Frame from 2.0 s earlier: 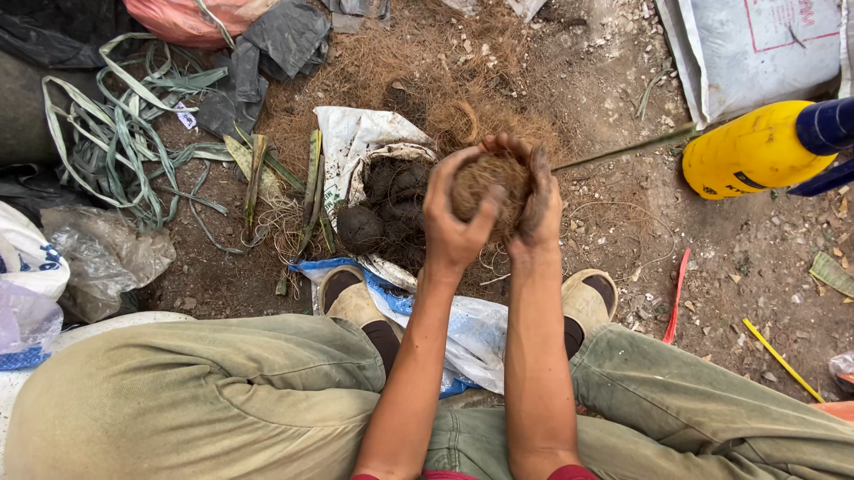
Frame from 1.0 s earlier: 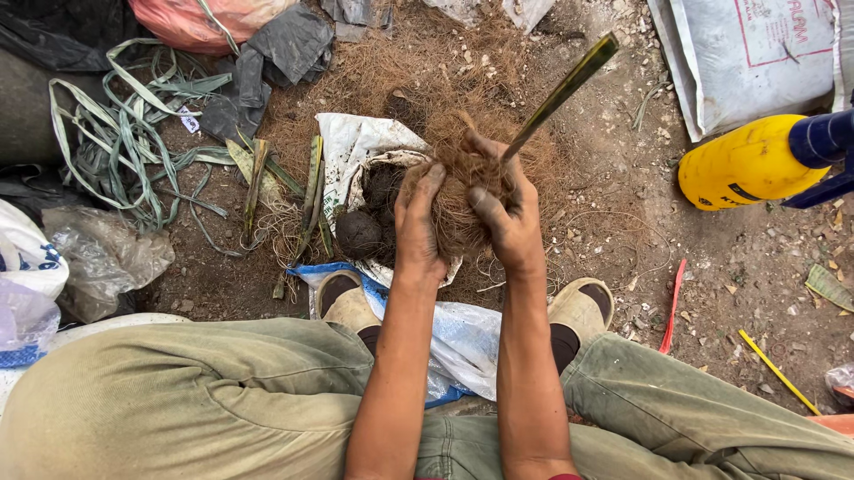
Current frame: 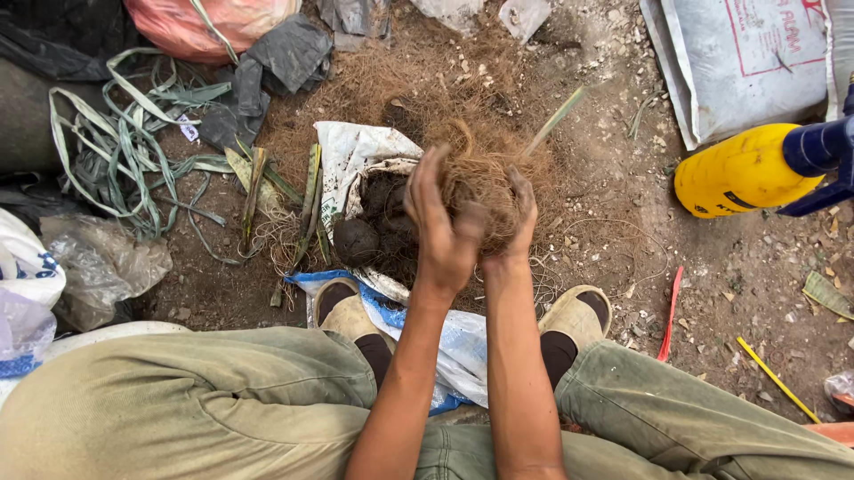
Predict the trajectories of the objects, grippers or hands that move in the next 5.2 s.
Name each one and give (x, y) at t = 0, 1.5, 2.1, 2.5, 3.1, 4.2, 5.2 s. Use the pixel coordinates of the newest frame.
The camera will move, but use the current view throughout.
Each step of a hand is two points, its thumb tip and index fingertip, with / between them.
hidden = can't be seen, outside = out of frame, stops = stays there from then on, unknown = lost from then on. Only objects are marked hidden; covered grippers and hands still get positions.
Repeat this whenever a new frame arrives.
seedling with coconut-fiber-wrapped root ball: (482, 200) (422, 204) (449, 202) (474, 208) (476, 221) (489, 255) (500, 258)
thin white string: hidden hidden hidden hidden (495, 277) (553, 213) (545, 235)
left hand: (482, 208)/(440, 147) (407, 184)/(405, 172) (432, 184)/(445, 171) (463, 193)/(476, 182) (451, 190)/(480, 183) (468, 215)/(518, 212) (486, 230)/(508, 231)
right hand: (515, 171)/(490, 161) (430, 207)/(439, 160) (461, 194)/(469, 165) (488, 195)/(498, 169) (510, 256)/(509, 244) (550, 233)/(558, 219) (558, 239)/(566, 227)

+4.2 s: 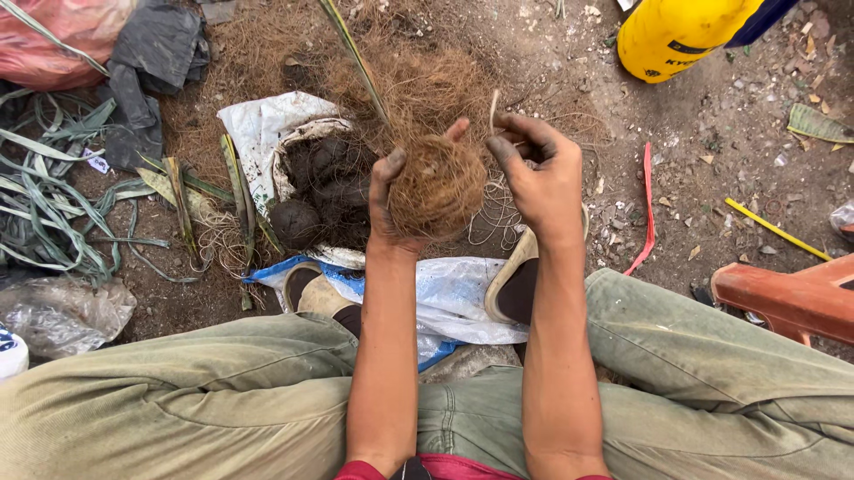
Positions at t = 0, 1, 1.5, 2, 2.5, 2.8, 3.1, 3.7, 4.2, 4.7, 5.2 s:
seedling with coconut-fiber-wrapped root ball: (435, 184) (454, 186) (451, 168) (406, 150) (461, 179) (418, 153) (425, 162) (444, 181) (402, 160) (405, 163) (437, 142)
thin white string: (494, 120) (485, 145) (512, 153) (425, 204) (496, 163) (410, 172) (443, 172) (471, 171) (400, 153) (410, 159) (421, 136)
left hand: (396, 147)/(454, 130) (429, 161)/(456, 156) (438, 150)/(417, 143) (348, 125)/(381, 108) (461, 149)/(457, 142) (371, 143)/(393, 149) (373, 140)/(404, 134) (431, 147)/(426, 142) (361, 136)/(368, 127) (361, 129)/(382, 129) (439, 133)/(409, 99)
right hand: (496, 143)/(501, 126) (500, 144)/(504, 129) (537, 125)/(529, 145) (437, 228)/(434, 233) (517, 128)/(510, 156) (433, 226)/(434, 225) (466, 185)/(460, 184) (495, 150)/(491, 171) (411, 196)/(417, 184) (422, 172)/(424, 162) (476, 139)/(476, 138)

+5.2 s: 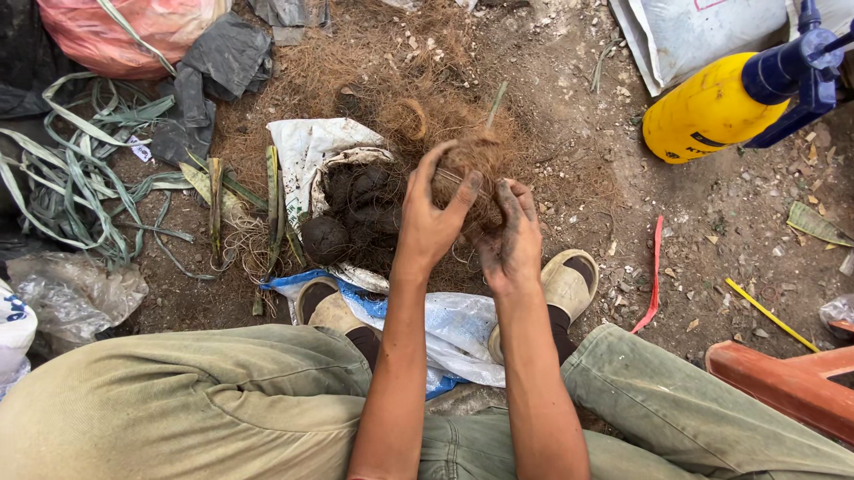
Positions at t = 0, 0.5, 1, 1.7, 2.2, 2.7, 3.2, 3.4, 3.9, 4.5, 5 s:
seedling with coconut-fiber-wrapped root ball: (470, 187) (442, 178) (452, 170) (454, 168) (458, 175) (465, 172) (464, 172) (464, 171) (460, 169) (463, 172) (473, 176)
thin white string: (455, 179) (442, 170) (455, 174) (459, 183) (464, 186) (459, 188) (458, 190) (456, 188) (460, 184) (461, 185) (470, 192)
left hand: (474, 180)/(450, 144) (394, 171)/(415, 154) (403, 174)/(425, 157) (429, 180)/(422, 148) (466, 201)/(436, 131) (469, 201)/(443, 134) (467, 203)/(445, 141) (469, 200)/(443, 142) (463, 192)/(435, 144) (470, 196)/(446, 146) (477, 202)/(456, 149)
right hand: (506, 189)/(505, 188) (537, 179)/(534, 180) (524, 176)/(530, 158) (542, 190)/(545, 189) (491, 194)/(502, 184) (483, 199)/(497, 190) (488, 204)/(495, 193) (490, 203)/(495, 192) (486, 193)/(489, 180) (490, 197)/(494, 195) (492, 220)/(503, 205)

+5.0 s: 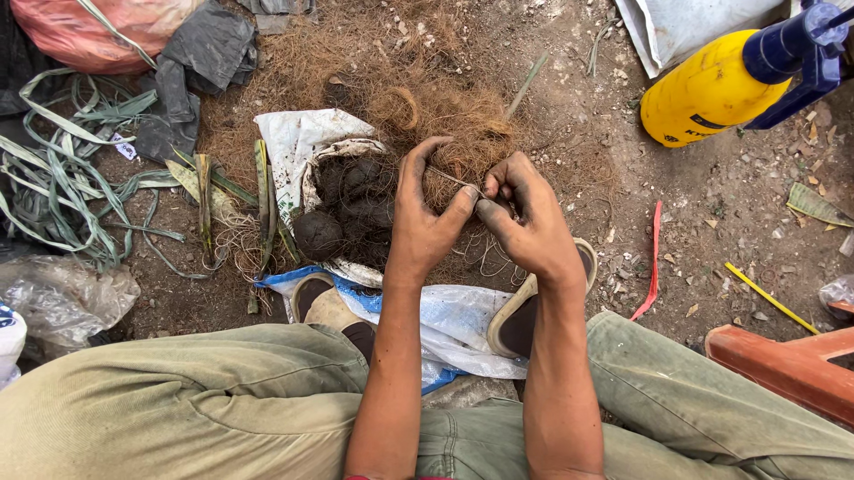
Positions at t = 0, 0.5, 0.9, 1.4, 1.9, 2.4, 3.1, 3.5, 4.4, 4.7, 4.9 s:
seedling with coconut-fiber-wrapped root ball: (463, 165) (458, 161) (449, 153) (409, 144) (357, 153) (274, 64) (270, 97) stops
thin white string: (460, 181) (449, 173) (440, 169) (422, 166) (374, 165) hidden hidden hidden hidden hidden hidden
trimmed green seedling stalk: hidden hidden hidden hidden hidden (237, 234) (245, 205) (269, 207) (234, 155) (253, 175) (231, 190)
left hand: (468, 192)/(445, 138) (457, 181)/(436, 134) (449, 171)/(424, 128) (392, 165)/(366, 136) (348, 168)/(305, 155) (302, 191)/(284, 189) (211, 254)/(207, 248) (198, 262)/(192, 253) (275, 194)/(271, 182) (290, 212)/(286, 198) (286, 218)/(282, 208)
right hand: (484, 210)/(495, 194) (474, 192)/(482, 182) (471, 174)/(482, 170) (475, 145)/(475, 134) (388, 143)/(373, 138) (270, 84)/(329, 32) (267, 251)/(254, 240) (283, 245)/(283, 234) (316, 205)/(277, 168) (334, 187)/(317, 165) (359, 236)/(379, 201)

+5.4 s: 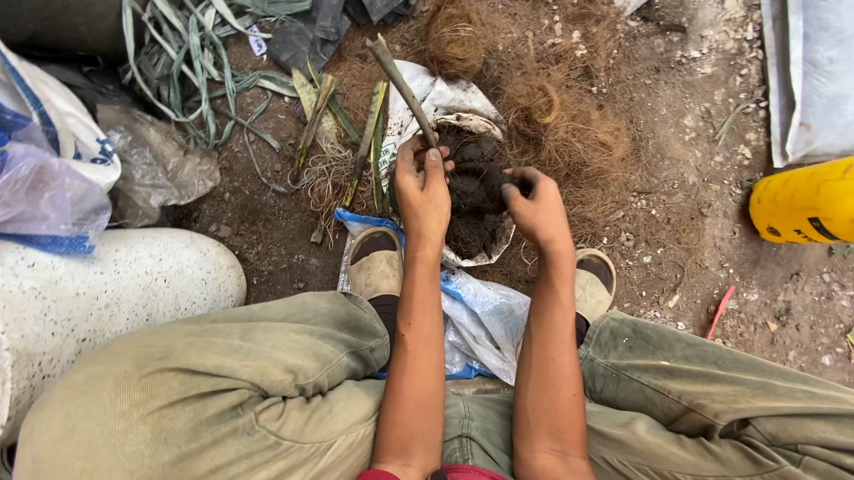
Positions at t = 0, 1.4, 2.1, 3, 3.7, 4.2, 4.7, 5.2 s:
trimmed green seedling stalk: (414, 109) (468, 152) (439, 114) (457, 108) (452, 119) (533, 122) (607, 110) (584, 130)
dark soil clump: (498, 184) (566, 152) (485, 159) (481, 178) (480, 181) (498, 186) (537, 185) (530, 189)
left hand: (433, 151)/(432, 138) (485, 179)/(468, 178) (465, 148)/(465, 132) (479, 153)/(471, 132) (478, 155)/(465, 146) (461, 139)/(457, 123) (463, 147)/(468, 136) (461, 147)/(468, 138)
right hand: (506, 187)/(509, 177) (573, 148)/(574, 140) (494, 172)/(501, 146) (488, 187)/(489, 163) (484, 193)/(488, 165) (491, 181)/(501, 174) (580, 150)/(544, 173) (540, 153)/(542, 144)

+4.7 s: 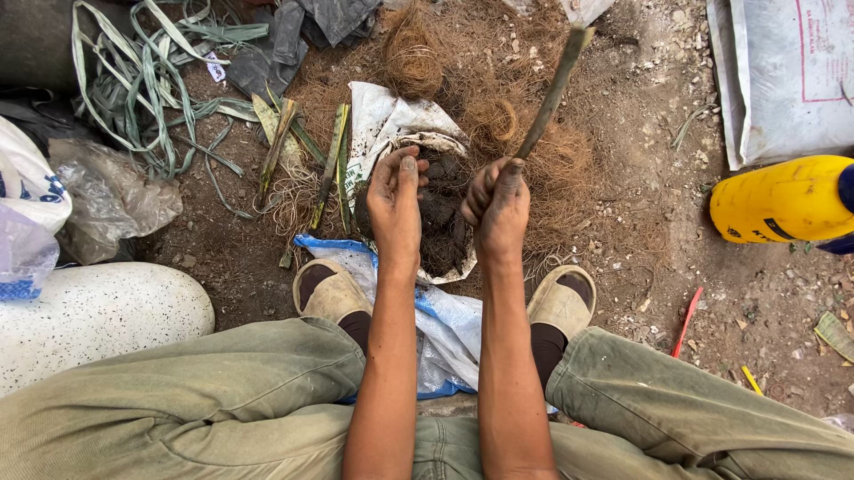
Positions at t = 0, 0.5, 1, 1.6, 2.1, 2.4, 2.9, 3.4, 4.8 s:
trimmed green seedling stalk: (539, 123) (522, 142) (527, 117) (440, 127) (300, 167) (313, 160) (370, 132) (376, 128) (581, 142)
dark soil clump: (486, 197) (482, 202) (487, 200) (439, 191) (374, 213) (380, 207) hidden hidden hidden
dark soil clump: hidden hidden hidden hidden (427, 208) (437, 214) (442, 185) (436, 186) (503, 216)
left hand: (411, 163)/(417, 151) (410, 164)/(418, 154) (411, 165)/(419, 155) (426, 167)/(431, 154) (338, 170)/(357, 212) (355, 165)/(378, 196) (398, 171)/(405, 155) (402, 165)/(418, 144) (386, 175)/(428, 147)
right hand: (523, 162)/(493, 185) (489, 166)/(490, 156) (507, 157)/(479, 172) (427, 182)/(431, 155) (436, 195)/(441, 181) (424, 224)/(445, 209) (463, 186)/(462, 170) (427, 192)/(447, 166) (554, 167)/(525, 209)

